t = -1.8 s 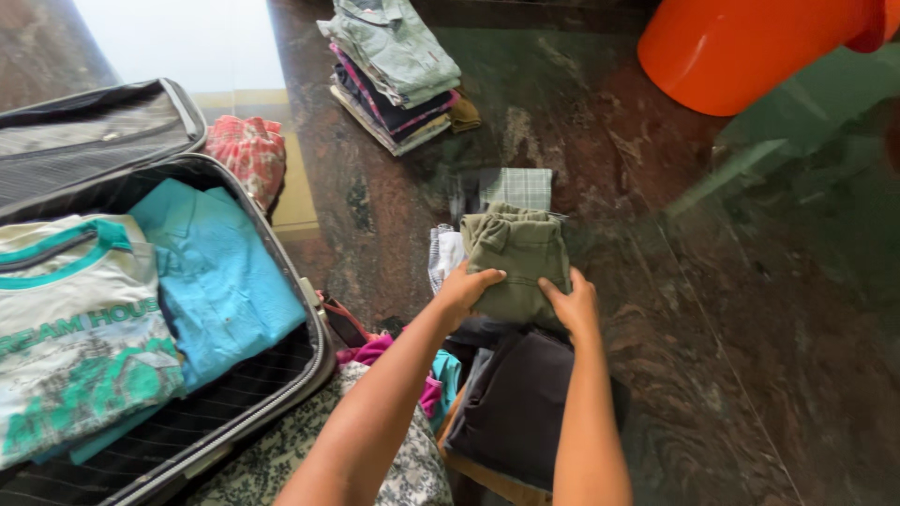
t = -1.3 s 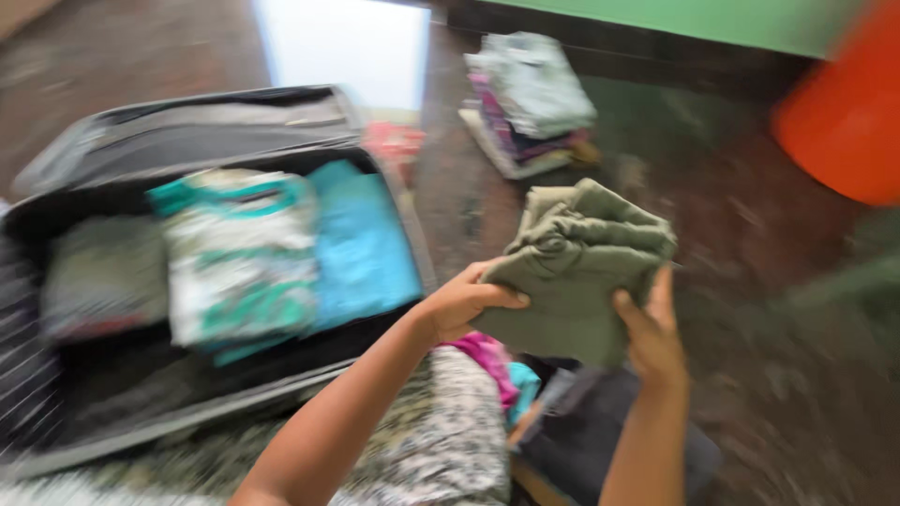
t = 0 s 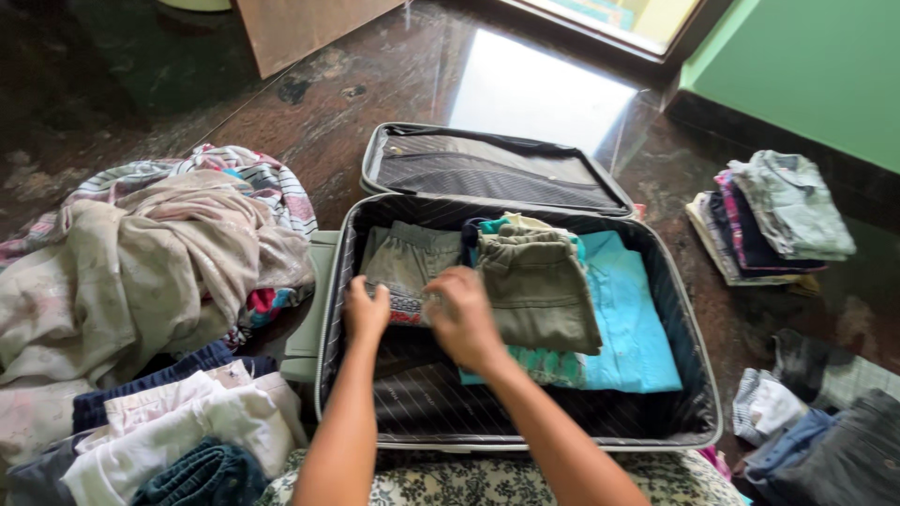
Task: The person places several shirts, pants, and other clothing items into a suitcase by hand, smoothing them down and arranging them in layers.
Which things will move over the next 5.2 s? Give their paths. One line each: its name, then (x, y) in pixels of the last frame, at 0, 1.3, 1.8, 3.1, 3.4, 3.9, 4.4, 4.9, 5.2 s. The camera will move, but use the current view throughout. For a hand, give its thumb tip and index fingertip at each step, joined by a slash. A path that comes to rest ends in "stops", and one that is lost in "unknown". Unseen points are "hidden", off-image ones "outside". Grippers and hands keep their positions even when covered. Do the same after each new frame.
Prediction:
light gray folded shorts: (409, 273) (397, 272) (416, 312) (402, 358) (394, 375) (399, 370) (399, 369) (399, 379) (399, 379)
left hand: (384, 284)/(361, 273) (361, 240)/(350, 234) (404, 263)/(421, 229) (369, 327)/(361, 271) (368, 328)/(371, 312) (369, 320)/(373, 300) (365, 327)/(359, 322) (378, 311)/(340, 274) (377, 308)/(343, 286)
right hand: (431, 305)/(433, 286) (420, 277)/(418, 265) (455, 361)/(429, 335) (411, 340)/(430, 313) (416, 367)/(425, 347) (419, 323)/(434, 322) (422, 332)/(434, 324) (421, 313)/(448, 295) (425, 313)/(440, 273)

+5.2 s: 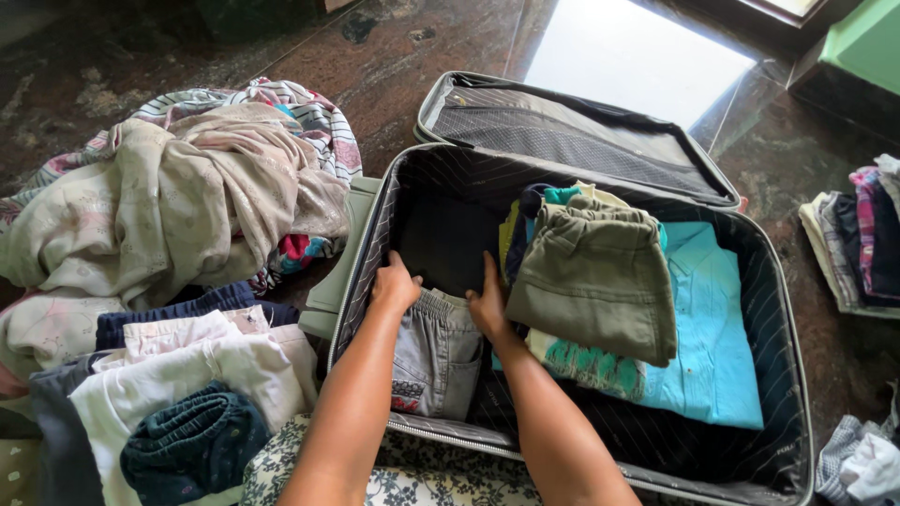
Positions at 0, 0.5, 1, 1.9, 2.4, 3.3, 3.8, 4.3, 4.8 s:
olive green folded shorts: (593, 282) (593, 282) (594, 291) (457, 229) (444, 229) (445, 236) (449, 235) (554, 268) hidden
left hand: (421, 278)/(389, 250) (419, 276)/(392, 245) (542, 283)/(517, 271) (410, 227)/(416, 178) (443, 265)/(423, 213) (473, 241)/(471, 201) (467, 245)/(468, 208) (754, 350)/(772, 343) outside
right hand: (470, 291)/(492, 251) (458, 318)/(456, 274) (640, 326)/(686, 301) (487, 235)/(515, 202) (476, 292)/(465, 244) (466, 285)/(472, 243) (441, 284)/(470, 247) (831, 434)/(828, 399) outside

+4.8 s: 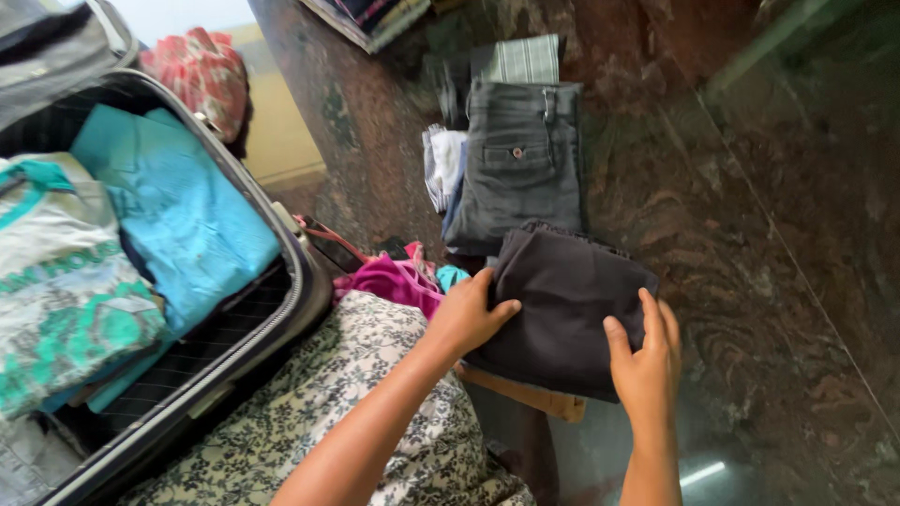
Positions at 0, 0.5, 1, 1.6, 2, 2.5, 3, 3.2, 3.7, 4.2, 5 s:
dark brown-black folded pants: (565, 309) (572, 300) (580, 303) (583, 314) (564, 333) (351, 409) outside outside outside outside outside
left hand: (519, 305)/(494, 269) (529, 304)/(519, 318) (528, 305)/(504, 303) (518, 331)/(476, 369) (506, 278)/(533, 290) (317, 355)/(338, 322) outside outside outside outside outside
right hand: (610, 319)/(644, 291) (607, 328)/(610, 332) (609, 378)/(641, 377) (642, 363)/(612, 354) (610, 388)/(591, 370) (441, 356)/(449, 286) outside outside outside outside outside

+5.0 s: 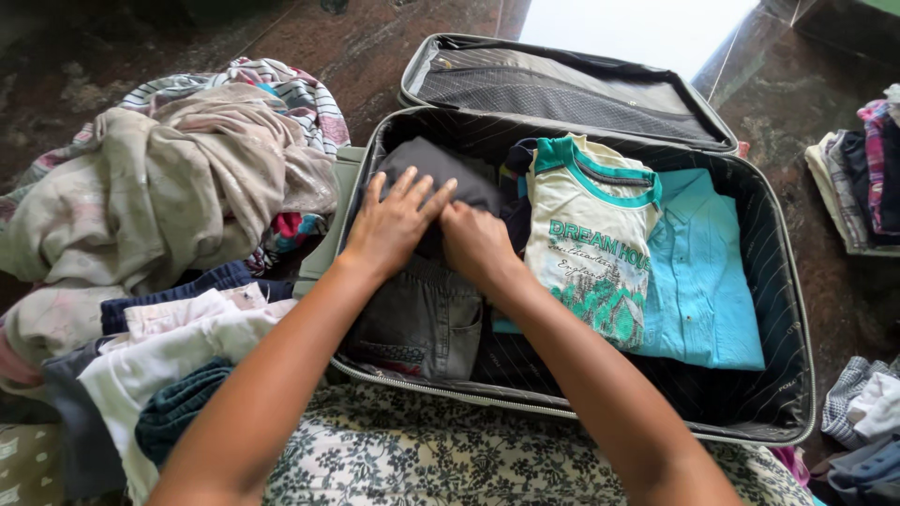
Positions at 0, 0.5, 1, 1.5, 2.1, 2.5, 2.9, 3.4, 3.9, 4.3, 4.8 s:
dark brown-black folded pants: (433, 194) (422, 315) (429, 320) (399, 299) stops
charcoal black folded trousers: outside outside outside outside outside outside outside (706, 454) (443, 263) (405, 143) (415, 163)
left hand: (420, 226)/(450, 180) (422, 342)/(432, 299) (429, 359)/(436, 269) (583, 305)/(568, 295) outside outside outside (579, 341)/(616, 286) (385, 270)/(311, 214) (426, 217)/(388, 171) (439, 203)/(433, 145)
right hand: (454, 227)/(450, 216) (442, 352)/(432, 342) (447, 361)/(442, 283) (639, 378)/(638, 344) outside outside outside (761, 471)/(738, 418) (581, 255)/(511, 226) (443, 157)/(477, 121) (457, 190)/(475, 140)

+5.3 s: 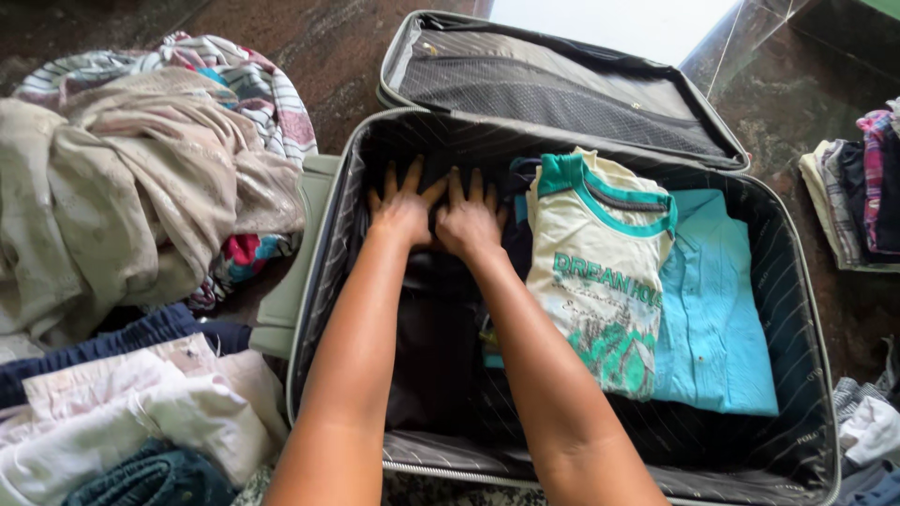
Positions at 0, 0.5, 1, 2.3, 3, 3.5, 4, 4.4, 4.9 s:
charcoal black folded trousers: (433, 204) (437, 215) (409, 196) stops
dark gray jeans with buttoned pocket: outside outside outside outside (432, 242) (399, 302) (396, 321) stops
left hand: (436, 242)/(448, 172) (433, 227)/(447, 182) (595, 245)/(581, 231) outside (388, 262)/(349, 216) (368, 324)/(345, 261) (406, 311)/(402, 267) (404, 287)/(400, 237) (387, 386)/(392, 300)
right hand: (441, 208)/(456, 167) (435, 218)/(456, 175) (720, 364)/(719, 329) outside (468, 262)/(494, 220) (418, 322)/(437, 306) (418, 286)/(450, 274) (434, 290)/(450, 264) (406, 366)/(415, 268)

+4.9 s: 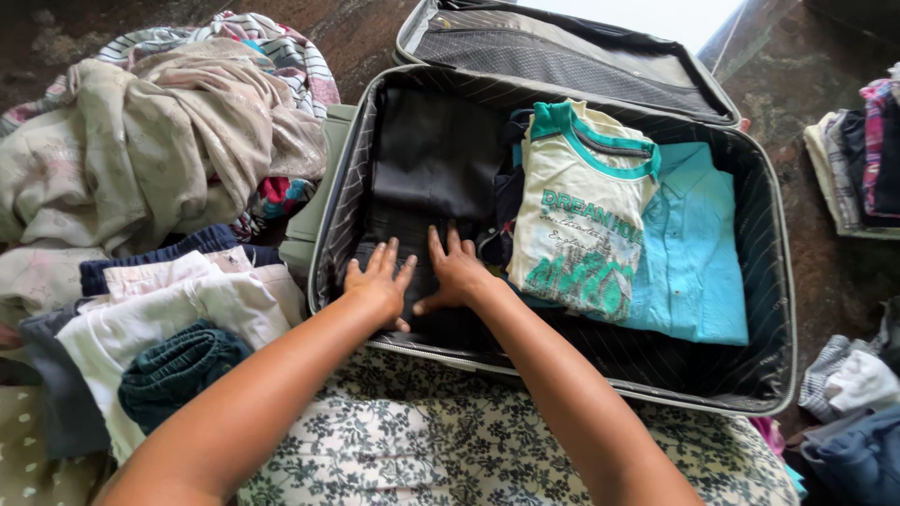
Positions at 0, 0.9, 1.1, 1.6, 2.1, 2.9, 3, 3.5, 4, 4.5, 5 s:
dark gray jeans with buttoned pocket: (419, 278) (414, 257) (414, 257) (414, 257) (414, 257) (414, 257) (414, 257) (414, 257) hidden hidden hidden
open gray suitcase: (554, 239) (494, 230) (526, 233) (567, 236) (556, 230) stops
blue folded shorts: (858, 457) (858, 457) (858, 457) (858, 457) (830, 417) (875, 457) outside (669, 292) (465, 281) (468, 280) (457, 279)
left hand: (406, 333)/(411, 257) (478, 380)/(472, 361) (517, 362)/(515, 356) (551, 363)/(548, 356) outside outside outside (572, 318)/(618, 184) (409, 253)/(419, 207) (404, 280)/(411, 247) (396, 262)/(419, 221)
right hand: (423, 316)/(432, 227) (562, 413)/(575, 375) (636, 390)/(660, 380) (684, 404)/(702, 387) outside outside outside (714, 317)/(792, 252) (443, 260)/(480, 212) (457, 270)/(488, 225) (428, 338)/(428, 237)

